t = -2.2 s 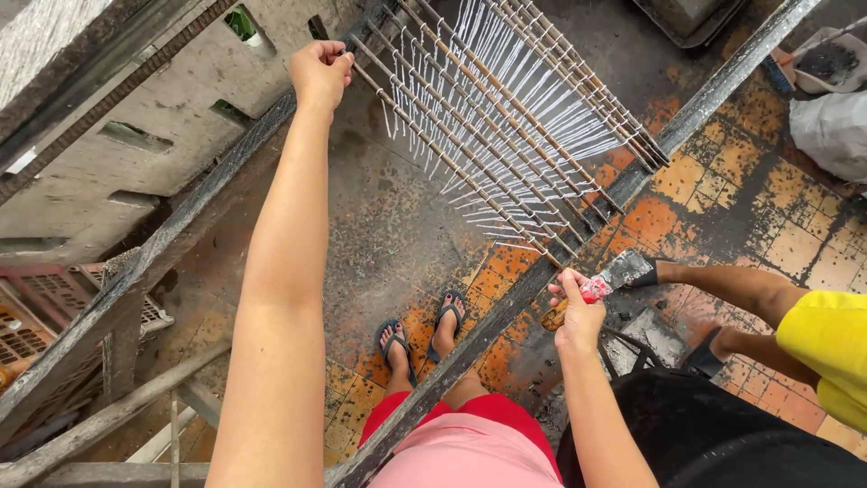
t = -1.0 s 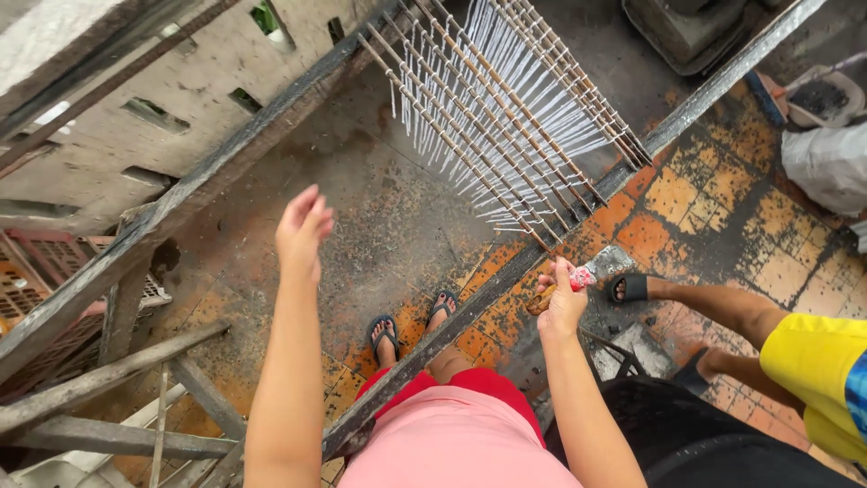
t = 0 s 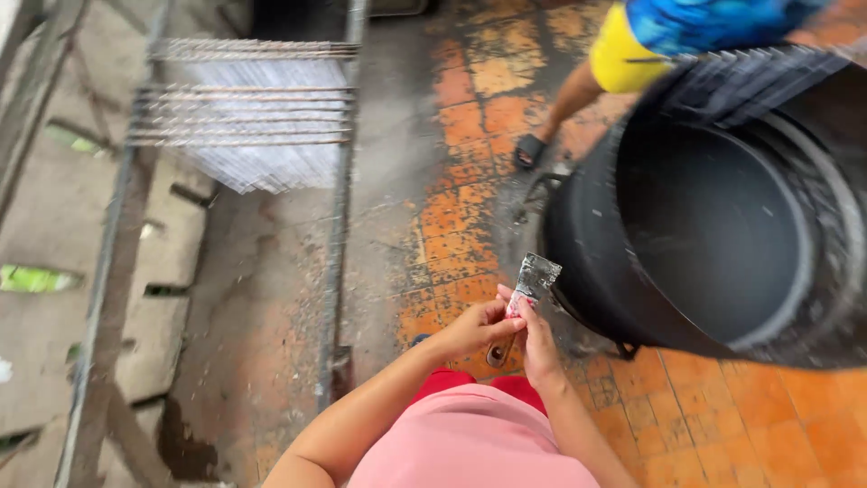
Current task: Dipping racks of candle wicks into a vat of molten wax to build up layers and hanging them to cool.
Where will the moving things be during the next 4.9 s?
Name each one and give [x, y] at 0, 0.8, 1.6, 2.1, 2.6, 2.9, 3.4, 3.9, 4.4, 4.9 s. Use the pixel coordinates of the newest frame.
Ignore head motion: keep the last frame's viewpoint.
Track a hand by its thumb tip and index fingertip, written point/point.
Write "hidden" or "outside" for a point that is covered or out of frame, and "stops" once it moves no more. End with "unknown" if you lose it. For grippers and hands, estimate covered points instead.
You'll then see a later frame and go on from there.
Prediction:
red-handled metal scraper: [522, 301] [741, 355] [700, 355] [725, 328] [745, 273] [790, 259] outside outside outside outside
left hand: [520, 324]/[518, 328] [729, 362]/[723, 388] [687, 386]/[711, 358] [731, 356]/[729, 313] [752, 292]/[752, 258] [806, 274]/[797, 242] outside outside outside outside
right hand: [521, 300]/[500, 290] [746, 380]/[749, 351] [686, 382]/[723, 351] [704, 325]/[703, 319] [842, 312]/[833, 298] outside outside outside outside outside

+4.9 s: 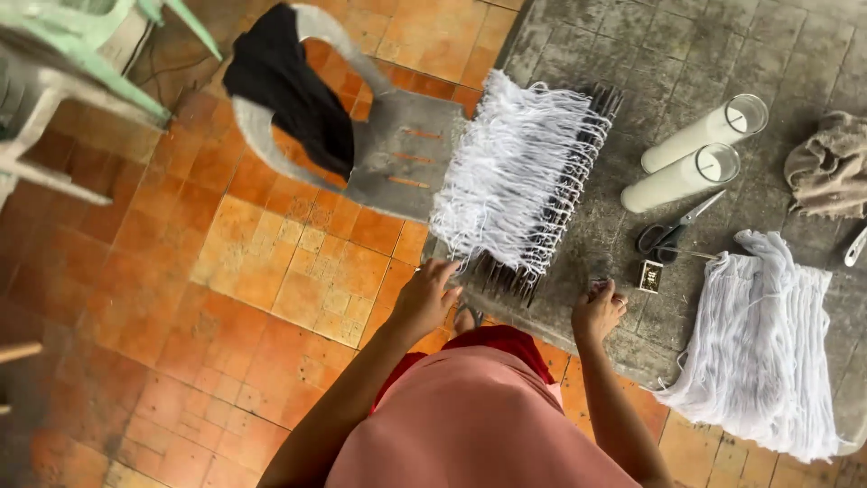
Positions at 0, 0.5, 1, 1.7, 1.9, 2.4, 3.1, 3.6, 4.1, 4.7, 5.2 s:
bunch of rods with white wicks: [558, 187] [558, 187] [558, 187] [565, 198] [570, 193] [564, 204] [566, 206] [554, 151] [555, 161] [558, 187] [561, 185]
left hand: [460, 292]/[460, 266] [542, 152]/[554, 143] [558, 117]/[571, 117] [615, 105]/[619, 96] [618, 102]/[621, 89] [634, 107]/[629, 93] [643, 111]/[634, 98] [623, 29]/[615, 23] [622, 47]/[618, 45] [621, 89]/[622, 91] [626, 87]/[626, 88]
right hand: [585, 300]/[611, 284] [578, 280]/[598, 268] [522, 283]/[541, 288] [526, 288]/[529, 296] [532, 291]/[531, 298] [531, 305]/[525, 308] [541, 311]/[531, 315] [513, 272]/[506, 281] [516, 263]/[518, 283] [520, 284]/[525, 302] [521, 281]/[529, 296]

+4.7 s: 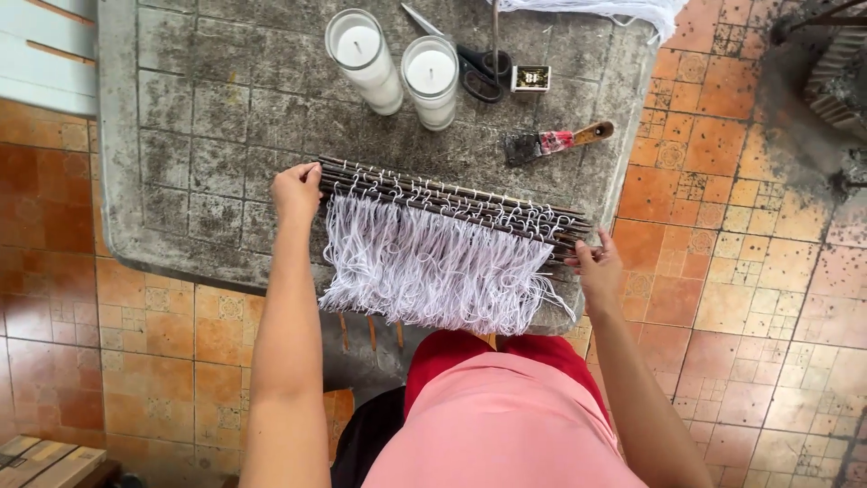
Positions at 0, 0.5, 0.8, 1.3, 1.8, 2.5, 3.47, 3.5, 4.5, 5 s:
red-handled metal scraper: [557, 141] [557, 141] [557, 141] [557, 141] [557, 141] [557, 141] [557, 141] [557, 141] [658, 223] outside
bunch of rods with white wicks: [447, 213] [448, 215] [442, 223] [442, 217] [432, 255] [445, 230] [456, 238] [458, 238] [498, 249] outside
left hand: [316, 170]/[316, 167] [319, 171]/[318, 168] [311, 185]/[288, 176] [313, 178]/[297, 169] [294, 217]/[290, 218] [317, 193]/[317, 186] [328, 200]/[324, 227] [326, 200]/[324, 226] [332, 209]/[326, 250] [684, 210]/[654, 268]
right hand: [582, 243]/[597, 228] [581, 245]/[594, 230] [571, 245]/[583, 229] [580, 240]/[587, 233] [577, 268]/[578, 271] [580, 250]/[587, 236] [602, 241]/[601, 238] [602, 240]/[601, 238] [634, 233]/[650, 229] outside

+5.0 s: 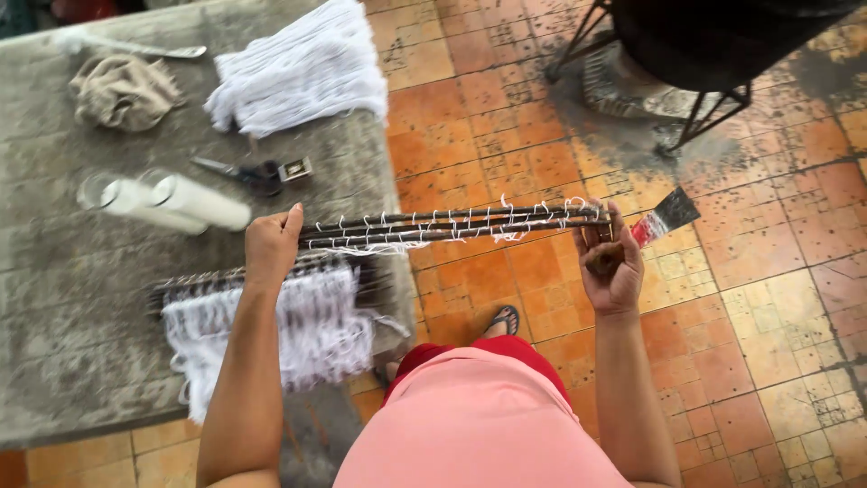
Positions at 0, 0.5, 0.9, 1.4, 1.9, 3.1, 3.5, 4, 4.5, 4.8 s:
red-handled metal scraper: [646, 230] outside outside outside outside outside outside outside outside outside
bunch of rods with white wicks: [451, 226] [657, 86] outside outside outside outside outside outside outside outside
left hand: [289, 202]/[286, 245] [500, 34]/[476, 79] outside outside outside outside outside outside outside outside
right hand: [622, 231]/[610, 204] [837, 91]/[827, 87] outside outside outside outside outside outside outside outside

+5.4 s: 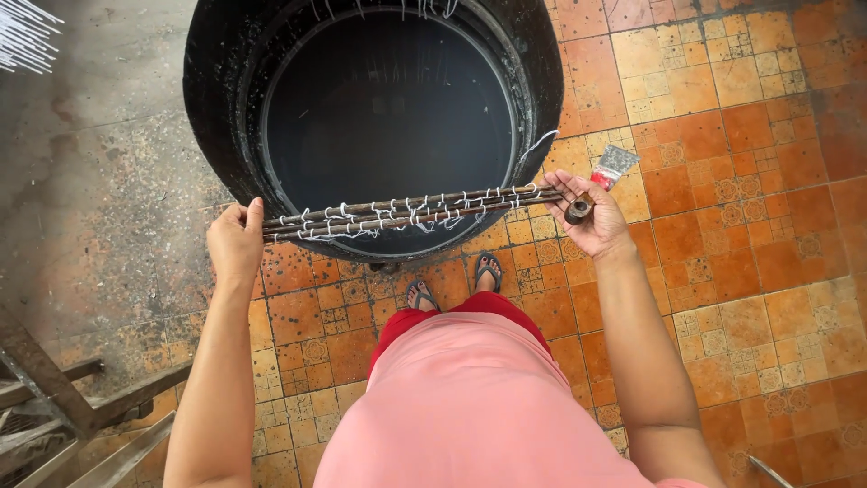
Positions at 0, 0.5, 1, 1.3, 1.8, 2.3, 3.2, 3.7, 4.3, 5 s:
red-handled metal scraper: [600, 182] [590, 179] [595, 192] [591, 198] [620, 212] [581, 257] [417, 255] [414, 258] [417, 243] [462, 98]
bunch of rods with white wicks: [409, 213] [400, 213] [413, 219] [417, 228] [401, 235] [409, 232] [405, 232] [405, 237] [389, 234] [376, 236]
single rod with limp white wicks: hidden hidden hidden hidden hidden [403, 221] [404, 207] [335, 42] outside [307, 89]
left hand: [255, 203]/[259, 222] [236, 208]/[241, 226] [263, 214]/[263, 232] [270, 225]/[268, 241] [244, 233]/[243, 245] [351, 218]/[349, 215] [363, 219]/[363, 214] [303, 61]/[295, 51] outside [268, 98]/[266, 94]
right hand: [577, 179]/[559, 172] [572, 178]/[552, 170] [575, 188]/[559, 180] [570, 195]/[555, 187] [596, 209]/[587, 196] [539, 252]/[545, 209] [393, 265]/[400, 225] [397, 270]/[403, 229] [401, 251]/[401, 219] [464, 101]/[460, 82]

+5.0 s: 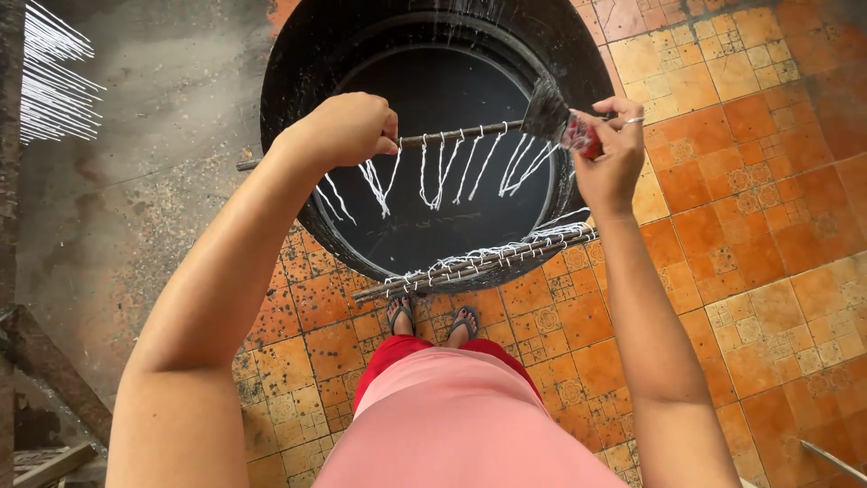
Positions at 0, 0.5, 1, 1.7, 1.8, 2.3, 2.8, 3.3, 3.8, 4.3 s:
red-handled metal scraper: [574, 131] [566, 124] [583, 123] [601, 132] [598, 131] [520, 143] [523, 138] [522, 139] [528, 139] [542, 125]
single rod with limp white wicks: [427, 138] [426, 146] [421, 144] [425, 146] [421, 144] [424, 146] [441, 152] [443, 152] [445, 153] [453, 129]
left hand: [391, 150]/[385, 146] [393, 157]/[389, 151] [392, 157]/[384, 156] [387, 159]/[385, 156] [384, 158]/[381, 156] [399, 162]/[387, 152] [392, 157]/[387, 148] [388, 165]/[393, 150] [400, 164]/[401, 153] [411, 158]/[412, 158]
right hand: [575, 134]/[575, 117] [560, 131]/[560, 115] [577, 134]/[587, 122] [600, 148]/[600, 123] [593, 144]/[595, 108] [536, 158]/[525, 134] [540, 148]/[530, 132] [539, 153]/[532, 133] [536, 152]/[535, 135] [553, 143]/[552, 121]

